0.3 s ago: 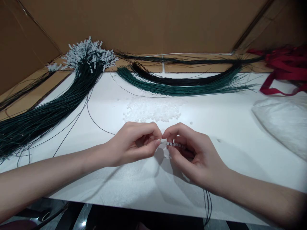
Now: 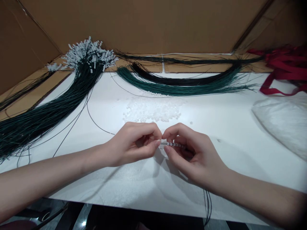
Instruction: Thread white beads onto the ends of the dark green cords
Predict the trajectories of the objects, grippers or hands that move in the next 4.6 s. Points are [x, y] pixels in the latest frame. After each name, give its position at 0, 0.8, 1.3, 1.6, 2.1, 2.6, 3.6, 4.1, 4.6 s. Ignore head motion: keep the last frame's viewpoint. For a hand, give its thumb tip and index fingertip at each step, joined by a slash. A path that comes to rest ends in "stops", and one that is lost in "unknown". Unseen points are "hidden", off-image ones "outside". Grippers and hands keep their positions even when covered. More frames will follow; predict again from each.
small white bead: hidden hidden hidden hidden hidden [148, 118] [155, 137] [157, 141] [157, 142]
left hand: [159, 142]/[156, 148] [158, 143]/[155, 148] [149, 119]/[149, 121] [149, 119]/[148, 121] [143, 118]/[152, 121] [144, 118]/[151, 118] [152, 133]/[154, 138] [156, 144]/[160, 139] [157, 145]/[163, 139]
right hand: [167, 150]/[165, 144] [164, 145]/[168, 153] [166, 146]/[170, 153] [166, 145]/[169, 153] [166, 145]/[168, 152] stops

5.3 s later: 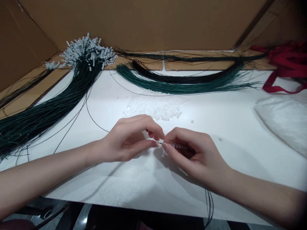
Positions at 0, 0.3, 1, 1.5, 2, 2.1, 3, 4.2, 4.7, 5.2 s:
left hand: [157, 145]/[164, 141] [156, 145]/[163, 140] [157, 146]/[164, 140] [160, 146]/[164, 142] [161, 147]/[166, 144] [161, 147]/[167, 144] [159, 146]/[169, 145] [160, 147]/[170, 146] [162, 148]/[170, 146] [157, 145]/[170, 143]

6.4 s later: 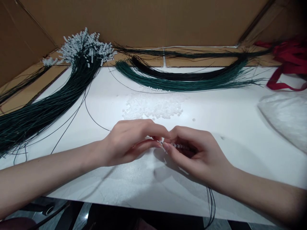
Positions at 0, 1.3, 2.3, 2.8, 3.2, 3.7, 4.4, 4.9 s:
left hand: [162, 147]/[170, 140] [156, 146]/[170, 139] [153, 150]/[168, 141] [154, 150]/[167, 141] [151, 149]/[165, 141] [152, 150]/[167, 139] [156, 149]/[171, 139] [153, 151]/[168, 144]
right hand: [167, 147]/[169, 154] [168, 148]/[165, 142] [168, 151]/[166, 147] [170, 153]/[166, 146] [179, 155]/[167, 145] [168, 151]/[167, 152] [167, 149]/[170, 155] [167, 151]/[173, 155]

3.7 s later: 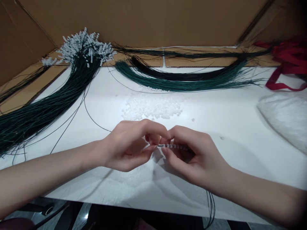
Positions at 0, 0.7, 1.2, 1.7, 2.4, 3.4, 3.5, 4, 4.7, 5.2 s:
bunch of dark green cords with beaded tips: [177, 147] [177, 147] [178, 150] [178, 151] [177, 155] [180, 154] [180, 154] [180, 150] [179, 145] [179, 145]
small white bead: hidden hidden hidden hidden hidden hidden [156, 119] [155, 120] [156, 139] [156, 140]
left hand: [151, 150]/[166, 139] [156, 150]/[170, 139] [152, 151]/[168, 145] [152, 151]/[164, 146] [151, 151]/[157, 144] [151, 119]/[154, 117] [152, 118]/[154, 117] [151, 118]/[153, 120] [154, 140]/[160, 133] [155, 141]/[160, 130]
right hand: [167, 151]/[166, 152] [167, 149]/[169, 155] [167, 151]/[173, 156] [167, 152]/[174, 157] [165, 150]/[166, 155] [170, 141]/[171, 146] [170, 139]/[170, 144] [169, 139]/[168, 145] [165, 142]/[166, 148] [165, 143]/[166, 149]

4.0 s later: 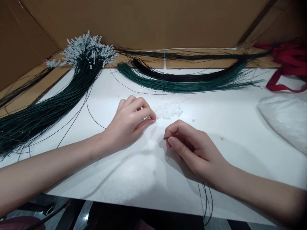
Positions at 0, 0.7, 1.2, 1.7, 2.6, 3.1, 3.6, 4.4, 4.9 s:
bunch of dark green cords with beaded tips: [180, 150] [180, 145] [179, 145] stops
small white bead: [156, 120] [157, 139] [157, 139] [157, 140] [158, 144] [158, 145] [159, 146] [158, 144] [159, 143]
left hand: [152, 119]/[154, 121] [156, 139]/[161, 133] [156, 141]/[161, 130] [156, 141]/[163, 130] [156, 142]/[163, 134] [156, 143]/[163, 133] [157, 144]/[164, 134] [156, 146]/[165, 134] [156, 142]/[165, 133]
right hand: [170, 139]/[169, 145] [167, 142]/[167, 148] [166, 143]/[167, 149] [166, 143]/[167, 149] [168, 147]/[168, 154] [168, 148]/[168, 154] [168, 148]/[168, 155] [167, 148]/[166, 146] [168, 147]/[166, 145]

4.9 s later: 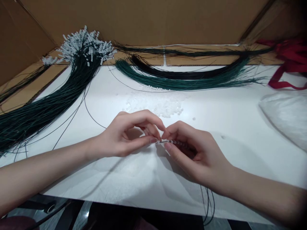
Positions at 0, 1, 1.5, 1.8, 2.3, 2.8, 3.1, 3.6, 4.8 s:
bunch of dark green cords with beaded tips: [177, 143] [177, 143] [177, 144] [177, 143] [176, 145] [176, 145] [175, 146] [175, 146] [177, 150]
left hand: [155, 141]/[165, 131] [156, 141]/[165, 132] [155, 143]/[160, 136] [155, 144]/[160, 139] [154, 147]/[160, 141] [153, 149]/[162, 141] [150, 150]/[160, 138] [151, 150]/[160, 137] [154, 142]/[161, 133]
right hand: [168, 146]/[165, 144] [168, 147]/[166, 145] [167, 148]/[164, 146] [166, 147]/[164, 148] [165, 148]/[163, 150] [166, 148]/[163, 151] [166, 150]/[163, 152] [167, 151]/[165, 153] [164, 147]/[166, 152]

